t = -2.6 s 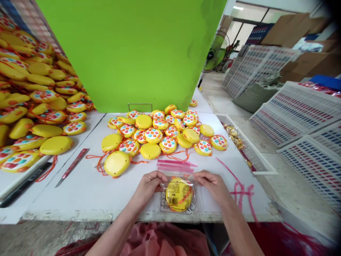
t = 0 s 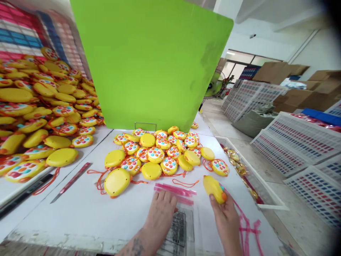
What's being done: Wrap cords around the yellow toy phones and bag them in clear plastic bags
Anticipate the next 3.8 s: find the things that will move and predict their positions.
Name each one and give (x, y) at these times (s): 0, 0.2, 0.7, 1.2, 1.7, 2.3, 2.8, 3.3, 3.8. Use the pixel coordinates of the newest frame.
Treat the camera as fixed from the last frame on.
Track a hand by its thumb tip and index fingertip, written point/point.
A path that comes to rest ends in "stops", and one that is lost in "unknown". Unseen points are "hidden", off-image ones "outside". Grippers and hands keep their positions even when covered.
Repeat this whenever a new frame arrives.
yellow toy phone with orange cord: (214, 188) (213, 190) (213, 195) (210, 194) (205, 185) (183, 189) (178, 205) (175, 231) (180, 231)
left hand: (172, 208)/(174, 204) (173, 207)/(174, 202) (174, 201)/(174, 200) (174, 199)/(174, 197) (178, 202)/(177, 186) (180, 203)/(177, 203) (177, 197)/(177, 198) (167, 197)/(164, 184) (170, 196)/(168, 199)
right hand: (212, 195)/(215, 189) (213, 196)/(213, 187) (213, 200)/(212, 190) (212, 199)/(212, 188) (207, 194)/(209, 182) (184, 180)/(181, 177) (192, 191)/(188, 186) (193, 194)/(191, 184) (194, 196)/(192, 182)

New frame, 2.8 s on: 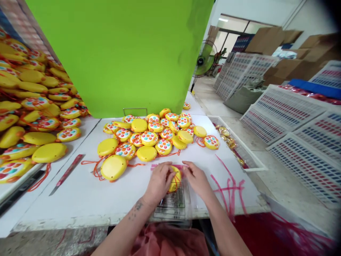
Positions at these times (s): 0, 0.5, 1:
yellow toy phone with orange cord: (174, 178) (172, 197) (175, 196)
left hand: (173, 173)/(173, 174) (163, 174)/(159, 163) (166, 172)/(165, 176)

